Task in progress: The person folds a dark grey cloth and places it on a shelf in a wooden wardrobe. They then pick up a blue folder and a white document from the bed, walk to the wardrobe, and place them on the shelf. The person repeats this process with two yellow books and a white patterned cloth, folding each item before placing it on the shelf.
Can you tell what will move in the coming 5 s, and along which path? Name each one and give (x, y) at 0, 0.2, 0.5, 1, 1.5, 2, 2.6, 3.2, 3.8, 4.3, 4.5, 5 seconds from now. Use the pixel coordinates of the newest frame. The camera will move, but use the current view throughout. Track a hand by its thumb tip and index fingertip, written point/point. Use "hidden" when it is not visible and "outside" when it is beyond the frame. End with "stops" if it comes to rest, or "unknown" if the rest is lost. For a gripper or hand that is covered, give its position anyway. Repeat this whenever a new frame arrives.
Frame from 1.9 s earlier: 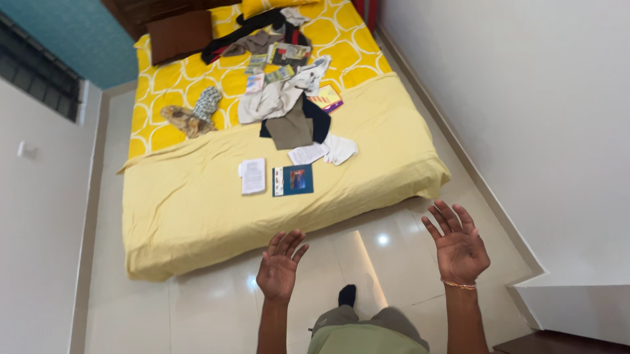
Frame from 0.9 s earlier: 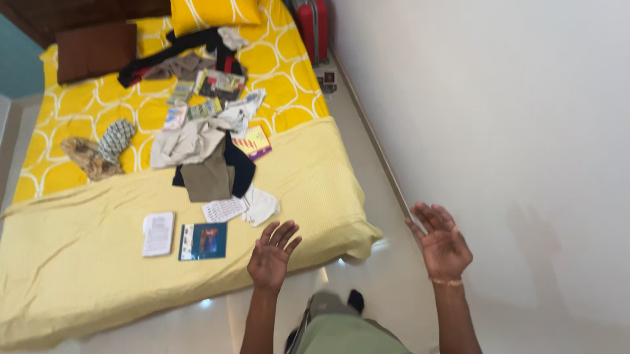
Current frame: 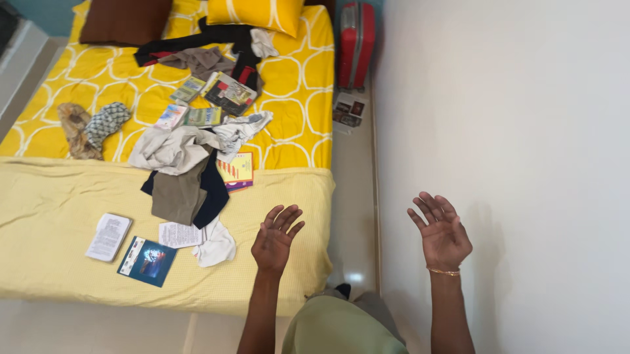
yellow and green book: (203, 117) (203, 117) (203, 117) (203, 117) (203, 117) (203, 117) (201, 116) (203, 119) (232, 106) (273, 117) (271, 132) (274, 218)
yellow and green book: (188, 89) (188, 89) (188, 89) (188, 89) (188, 89) (188, 89) (188, 89) (186, 84) (252, 81) (291, 84) (283, 86) (267, 136)
left hand: (261, 224)/(282, 206) (270, 195)/(288, 178) (283, 153)/(295, 139) (273, 90)/(280, 80) (238, 69)/(240, 62) (210, 95)/(210, 97) (211, 117)/(208, 123) (216, 120)/(213, 124) (239, 111)/(234, 115) (264, 131)/(261, 131) (286, 138)/(272, 142) (291, 230)/(273, 243)
right hand: (459, 217)/(438, 197) (450, 165)/(431, 150) (420, 95)/(403, 87) (376, 12)/(360, 10) outside (224, 42)/(219, 48) (184, 77)/(183, 82) (184, 80)/(186, 82) (261, 70)/(258, 69) (300, 64)/(295, 67) (294, 65)/(286, 68) (275, 115)/(267, 115)

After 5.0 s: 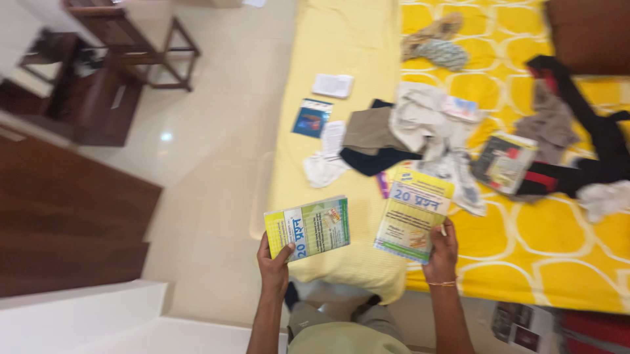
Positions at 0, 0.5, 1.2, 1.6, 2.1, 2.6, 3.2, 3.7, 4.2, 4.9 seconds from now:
yellow and green book: (307, 228) (155, 242) (61, 195) (69, 134) (77, 65) (126, 17) outside outside outside outside
yellow and green book: (414, 215) (280, 202) (191, 142) (189, 121) (177, 80) (196, 35) (214, 4) (143, 12) (52, 39) outside
left hand: (292, 246)/(281, 228) (135, 257)/(134, 245) (40, 190)/(46, 186) (46, 121)/(55, 119) (57, 46)/(69, 44) (110, 1)/(124, 2) outside outside outside outside/(4, 43)
right hand: (437, 226)/(438, 215) (288, 212)/(290, 201) (185, 144)/(191, 135) (172, 124)/(189, 115) (157, 79)/(171, 73) (175, 30)/(189, 26) outside outside/(131, 7) (6, 27)/(34, 40) outside

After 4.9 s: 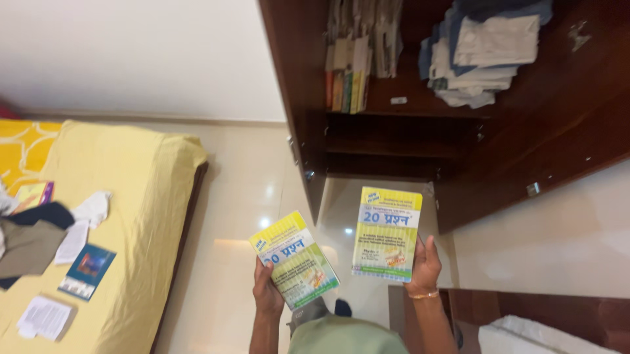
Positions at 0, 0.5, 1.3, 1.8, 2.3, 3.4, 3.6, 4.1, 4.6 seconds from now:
yellow and green book: (294, 260) (348, 186) (381, 95) (396, 86) (381, 78) (367, 75) stops
yellow and green book: (387, 234) (409, 179) (414, 95) (406, 70) (386, 75) (374, 71) stops
left hand: (270, 264)/(270, 243) (331, 181)/(331, 168) (380, 91)/(375, 82) (406, 66)/(395, 59) (382, 89)/(370, 93) (375, 91)/(371, 95) (376, 93)/(371, 96) (373, 98)/(370, 105) (373, 91)/(369, 102)
right hand: (433, 238)/(401, 225) (447, 181)/(423, 174) (439, 90)/(424, 90) (409, 81)/(407, 72) (384, 72)/(383, 64) (366, 98)/(372, 69) (375, 98)/(377, 73) (378, 97)/(376, 81) (376, 94)/(374, 74)

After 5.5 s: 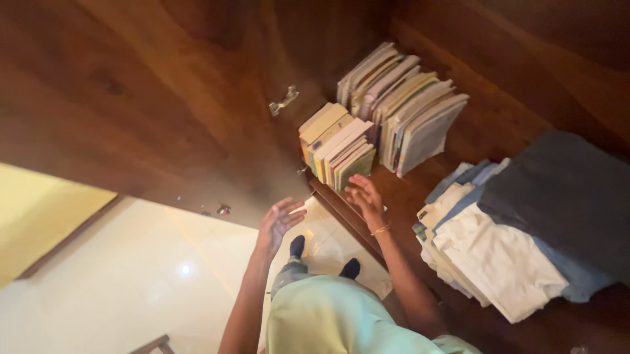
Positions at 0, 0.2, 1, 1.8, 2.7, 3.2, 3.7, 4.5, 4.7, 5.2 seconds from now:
left hand: (274, 206)/(292, 198) (244, 219)/(269, 201) outside/(27, 326) outside outside outside outside outside outside outside
right hand: (354, 191)/(356, 177) (367, 185)/(358, 170) (223, 240)/(191, 221) (13, 183)/outside (14, 70)/(12, 64) (101, 17)/(98, 13) outside outside outside outside

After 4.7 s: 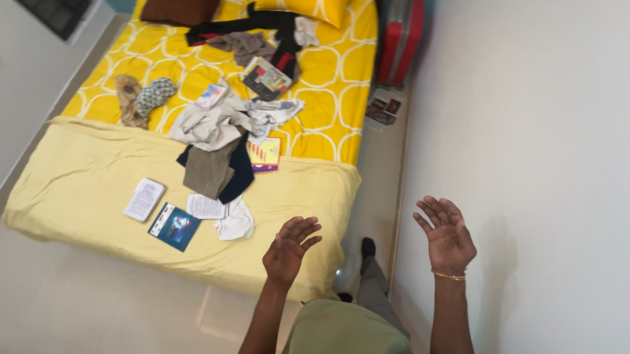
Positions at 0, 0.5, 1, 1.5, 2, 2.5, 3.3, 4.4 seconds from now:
white patterned cloth: (271, 116) (271, 116) (271, 116) (271, 116) (271, 116) (269, 116) (277, 99) (322, 129)
left hand: (276, 234)/(301, 218) (303, 176)/(317, 159) (293, 126)/(302, 113) (267, 106)/(271, 104) (254, 124)/(251, 129) (251, 125)/(250, 130) (291, 104)/(292, 103) (302, 147)/(303, 146)
right hand: (462, 221)/(443, 200) (460, 100)/(441, 89) (395, 43)/(378, 43) (309, 52)/(303, 56) (274, 97)/(271, 99) (274, 100)/(271, 103) (291, 92)/(286, 95) (344, 90)/(336, 87)

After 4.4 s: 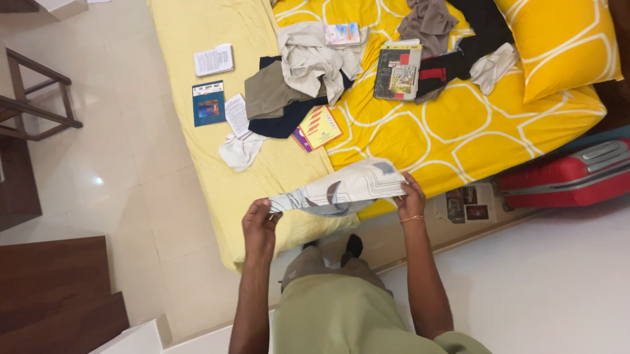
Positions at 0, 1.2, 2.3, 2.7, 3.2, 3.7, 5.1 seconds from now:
white patterned cloth: (340, 189) (208, 203) (22, 68) (30, 15) outside outside outside
left hand: (265, 202)/(268, 202) (96, 221)/(104, 219) outside outside outside outside outside
right hand: (402, 181)/(404, 170) (230, 169)/(233, 154) outside outside outside outside outside

